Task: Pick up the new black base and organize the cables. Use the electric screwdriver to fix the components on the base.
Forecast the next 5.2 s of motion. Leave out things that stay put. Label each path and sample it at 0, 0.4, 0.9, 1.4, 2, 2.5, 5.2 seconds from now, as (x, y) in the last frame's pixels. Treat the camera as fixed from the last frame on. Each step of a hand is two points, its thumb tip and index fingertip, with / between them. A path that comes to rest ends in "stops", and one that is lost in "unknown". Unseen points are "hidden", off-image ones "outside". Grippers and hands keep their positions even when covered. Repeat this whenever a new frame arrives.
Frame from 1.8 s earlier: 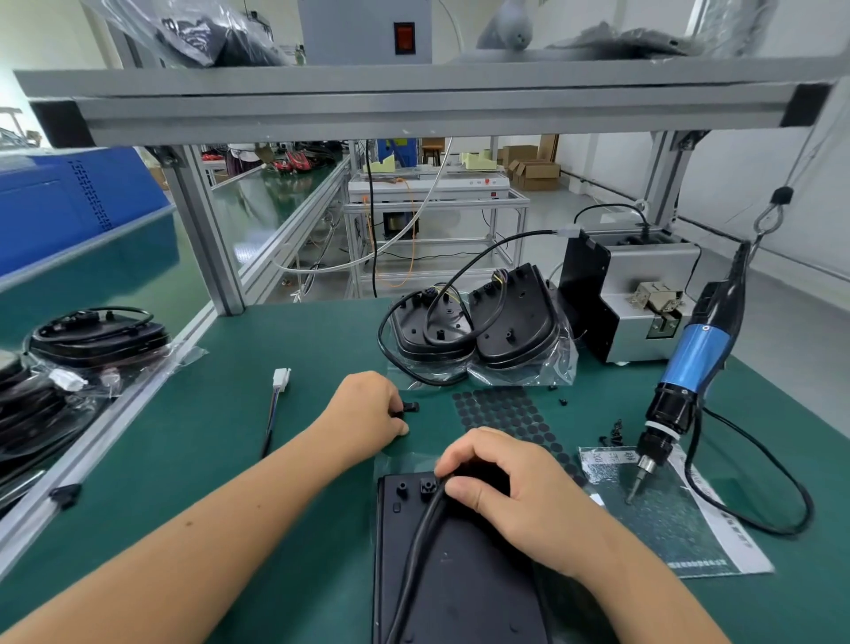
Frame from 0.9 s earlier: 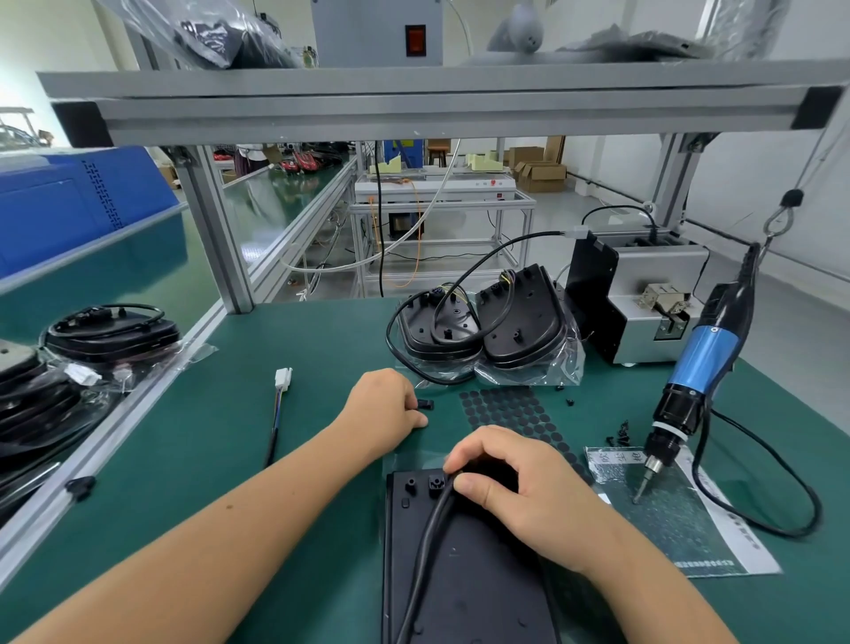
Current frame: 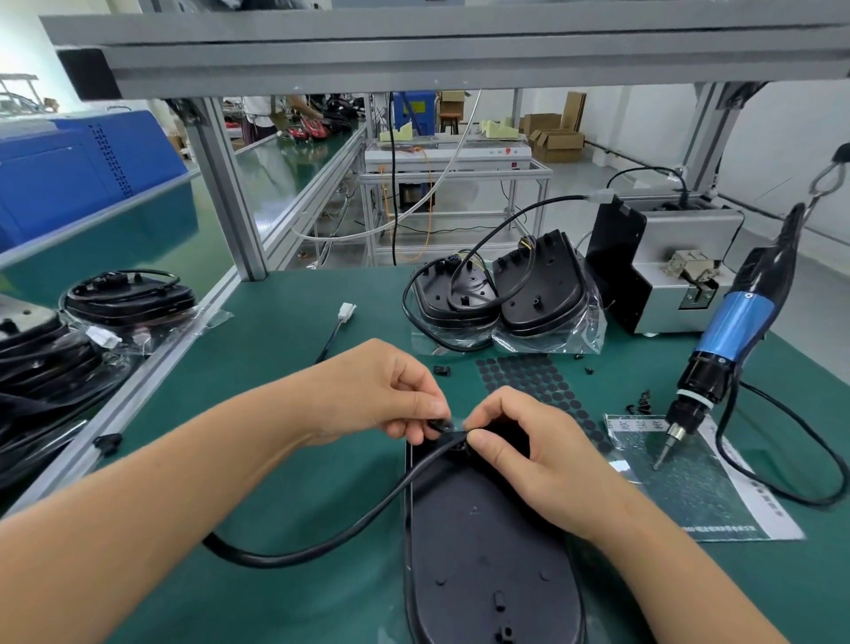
black cable with white connector: (219, 547) (232, 556) (201, 448) (225, 421) (255, 405) (269, 394) (231, 411)
small black cable clamp: (440, 426) (452, 437) (455, 440) (457, 448) (453, 452) (450, 452) hidden
left hand: (444, 411)/(446, 423) (466, 424)/(463, 431) (455, 417)/(463, 431) (457, 426)/(460, 445) (445, 432)/(457, 438) (441, 440)/(456, 444) (461, 404)/(481, 388)
right hand: (468, 434)/(467, 434) (466, 433)/(470, 432) (463, 427)/(468, 431) (463, 431)/(465, 436) (455, 434)/(457, 439) (450, 435)/(450, 437) unknown

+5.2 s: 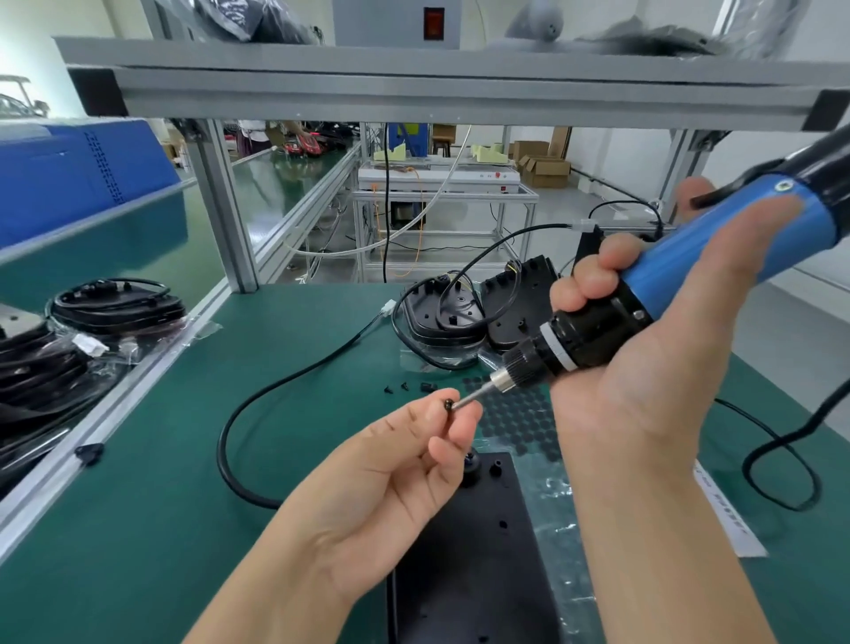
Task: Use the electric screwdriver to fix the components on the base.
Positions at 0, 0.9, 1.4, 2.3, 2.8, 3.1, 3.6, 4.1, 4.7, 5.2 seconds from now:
black plastic base: (471, 564) (471, 564) (467, 561) (472, 557) (472, 556) (472, 558) (454, 564) (428, 580) (455, 550) (457, 541)
blue and black electric screwdriver: hidden hidden (651, 276) (487, 299) (442, 299) (426, 301) (428, 300) (574, 169) (704, 327) (696, 350)
black cable with white connector: (232, 418) (232, 418) (231, 421) (232, 424) (233, 424) (235, 425) (237, 431) (243, 422) (225, 423) (212, 428)
small black screw: (449, 405) (436, 416) (456, 431) (428, 457) (425, 458) hidden hidden hidden hidden hidden
left hand: (448, 420)/(468, 405) (439, 430)/(449, 411) (434, 443)/(435, 457) (439, 448)/(434, 460) (440, 446)/(433, 461) (437, 445)/(432, 461) (435, 450)/(432, 469) (437, 450)/(432, 467) (456, 406)/(442, 427) (518, 463)/(496, 386)

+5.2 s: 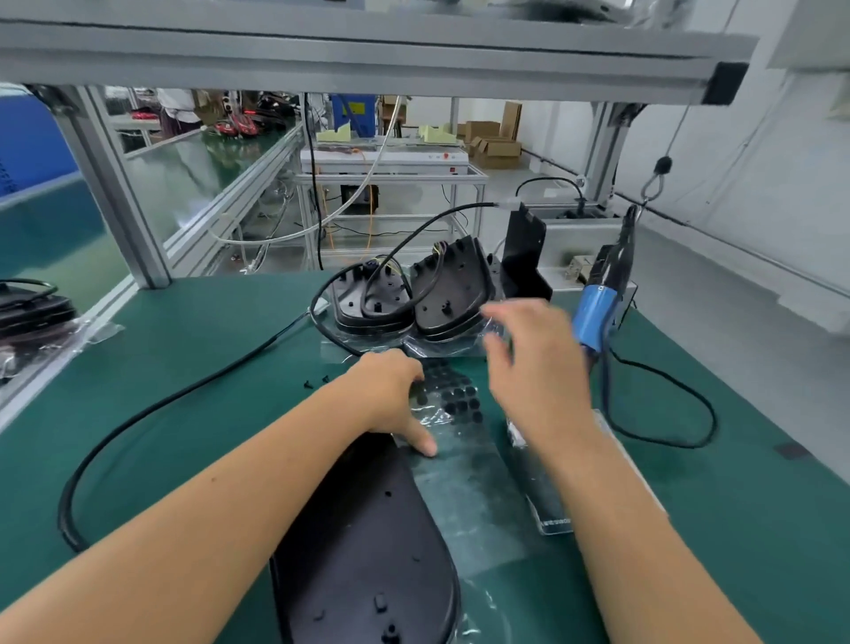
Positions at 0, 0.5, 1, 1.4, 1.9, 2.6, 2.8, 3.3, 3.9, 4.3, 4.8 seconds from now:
sheet of black round stickers: (449, 396) (420, 393) (420, 393) (419, 392) (419, 394) (417, 387) (416, 400) stops
small black round sticker: hidden hidden hidden hidden (422, 400) (409, 416) (385, 477) (377, 488) stops
left hand: (439, 451)/(422, 373) (419, 412)/(410, 398) (418, 411)/(411, 396) (418, 412)/(411, 398) (420, 414)/(413, 399) (414, 402)/(409, 371) (372, 387)/(371, 375) (361, 398)/(367, 399) (360, 394)/(367, 401) stops
right hand: (489, 333)/(488, 306) (420, 402)/(420, 390) (422, 406)/(430, 396) (422, 404)/(427, 399) (428, 394)/(427, 399) (403, 407)/(405, 425) (381, 462)/(384, 484) (375, 473)/(374, 499) stops

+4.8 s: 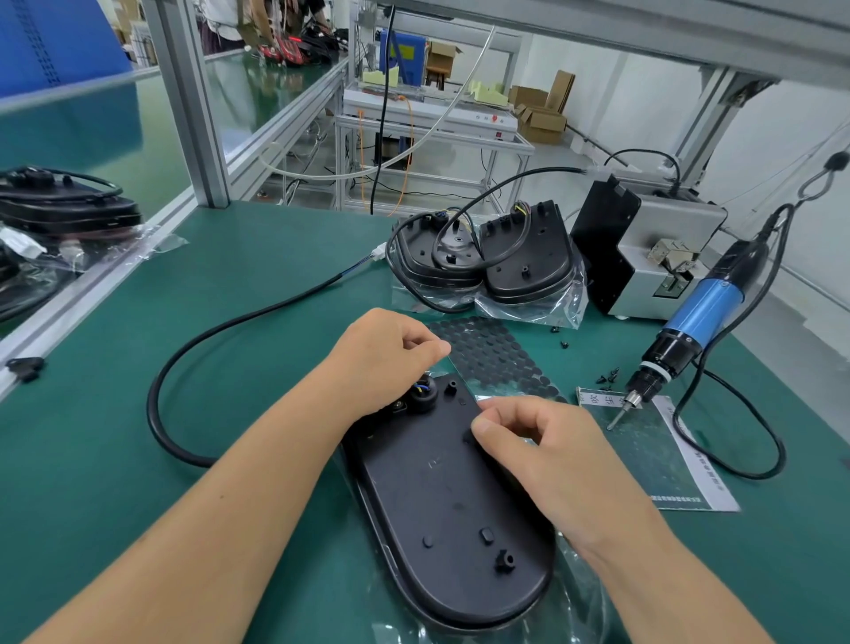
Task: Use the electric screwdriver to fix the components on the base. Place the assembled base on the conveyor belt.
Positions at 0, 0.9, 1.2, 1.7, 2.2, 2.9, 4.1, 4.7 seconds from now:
black plastic base: (452, 494) (450, 494) (450, 494) (446, 489) (428, 485) (338, 380) outside outside
black cable with white connector: (174, 360) (174, 360) (174, 360) (200, 341) (319, 514) (354, 449) hidden hidden
small black cable clamp: hidden hidden hidden (396, 403) (370, 407) (306, 291) hidden hidden
left hand: (446, 341)/(447, 355) (445, 340)/(445, 356) (445, 340)/(445, 356) (243, 332)/(220, 319) (325, 427)/(342, 427) (340, 416)/(229, 295) outside outside
right hand: (472, 422)/(468, 442) (471, 432)/(472, 441) (454, 435)/(479, 412) (497, 431)/(518, 440) (446, 443)/(464, 447) (343, 337)/(367, 339) (183, 349)/(156, 373) (198, 340)/(168, 364)

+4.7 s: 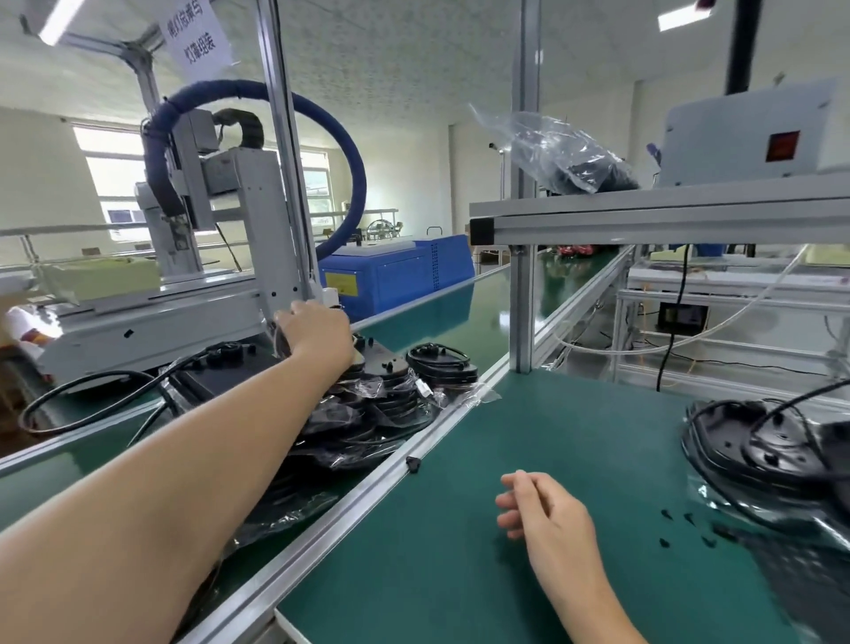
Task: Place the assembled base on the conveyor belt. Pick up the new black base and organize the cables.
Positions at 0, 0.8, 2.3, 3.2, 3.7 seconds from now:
black plastic base: (826, 451) (826, 451) (692, 590) outside outside
black cable with white connector: (774, 407) (774, 407) outside (586, 511) (579, 492)
left hand: (339, 340)/(320, 327) (790, 388)/(750, 383) outside/(715, 637) (650, 428)/(646, 435) (635, 373)/(642, 386)
right hand: (519, 476)/(499, 487) outside (746, 544)/(752, 570) outside outside

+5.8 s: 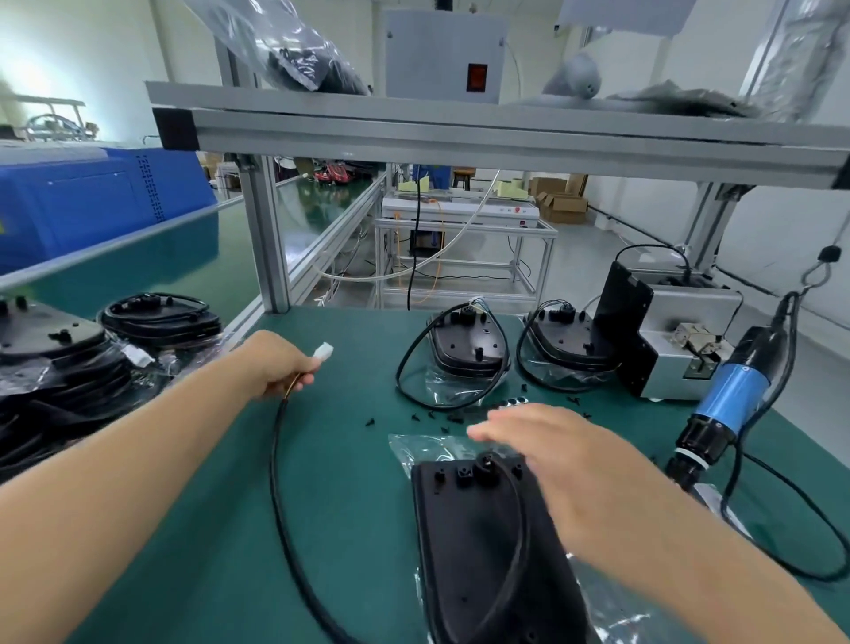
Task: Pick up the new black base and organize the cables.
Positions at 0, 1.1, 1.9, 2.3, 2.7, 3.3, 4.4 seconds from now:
black plastic base: (494, 564) (502, 554) (507, 585) stops
black cable with white connector: (282, 531) (298, 439) (329, 563) (327, 570) (322, 578) (312, 579) (298, 584)
small black cable clamp: (456, 418) hidden hidden (477, 465) (478, 468) (480, 492) (484, 502)
left hand: (322, 367)/(313, 376) (444, 424)/(465, 421) (495, 451)/(464, 468) (493, 443)/(460, 460) (495, 443)/(461, 459) (490, 462)/(476, 487) (421, 415)/(427, 402)
right hand: (544, 452)/(469, 415) (524, 500)/(491, 480) (491, 479)/(503, 497) (490, 478)/(500, 491) (489, 480)/(500, 489) (490, 482)/(502, 492) (499, 487)/(497, 493)

